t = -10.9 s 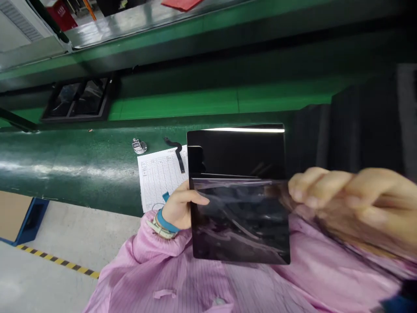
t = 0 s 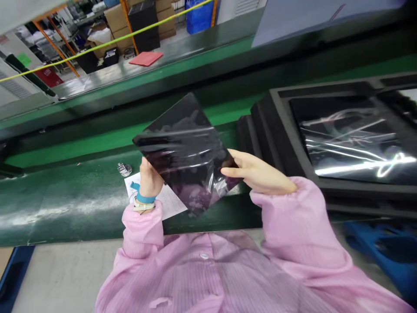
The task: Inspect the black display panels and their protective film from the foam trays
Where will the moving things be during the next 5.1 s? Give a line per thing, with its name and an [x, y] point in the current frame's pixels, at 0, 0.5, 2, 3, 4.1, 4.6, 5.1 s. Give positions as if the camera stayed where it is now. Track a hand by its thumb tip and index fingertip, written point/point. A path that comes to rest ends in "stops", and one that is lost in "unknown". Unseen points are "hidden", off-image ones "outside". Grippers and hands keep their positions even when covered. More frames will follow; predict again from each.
black display panel with protective film: [188, 153] [177, 158] hidden hidden [181, 150] [183, 146] [190, 145]
left hand: [142, 152]/[155, 147] [155, 170]/[158, 159] unknown
right hand: [217, 170]/[209, 161] [218, 148]/[224, 136] [196, 249]/[188, 237] [176, 240]/[194, 243] [235, 185]/[244, 182] [240, 175]/[245, 159] [239, 169]/[232, 167]

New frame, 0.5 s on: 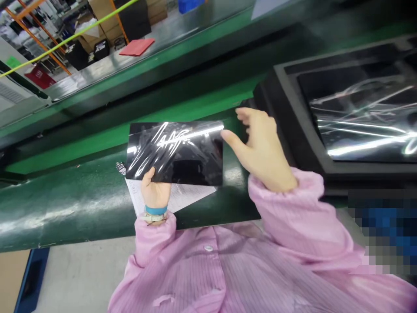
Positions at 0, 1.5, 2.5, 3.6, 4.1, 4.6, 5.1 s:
black display panel with protective film: [175, 153] hidden hidden [177, 145] [178, 140] [185, 139] [190, 139]
right hand: [217, 139]/[223, 125] [197, 251]/[190, 236] [177, 241]/[196, 243] [237, 178]/[247, 175] [242, 167]/[246, 150] [241, 161]/[233, 160] [237, 152]/[235, 158]

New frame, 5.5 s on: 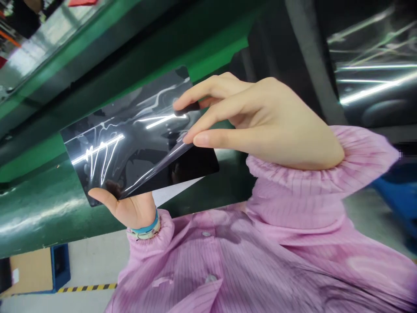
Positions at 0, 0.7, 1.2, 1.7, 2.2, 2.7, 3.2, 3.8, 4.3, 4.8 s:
black display panel with protective film: [140, 137] [28, 181] outside [90, 166] [127, 153] [128, 150] [122, 136] [124, 139] [124, 147] [132, 146]
left hand: [80, 192]/[102, 149] outside/[11, 238] outside [38, 235]/[58, 190] [79, 203]/[99, 170] [77, 205]/[90, 167] [82, 189]/[88, 156] [85, 187]/[98, 158] [86, 186]/[109, 163] [86, 188]/[99, 159]
right hand: [187, 145]/[186, 147] [72, 179]/[83, 197] unknown

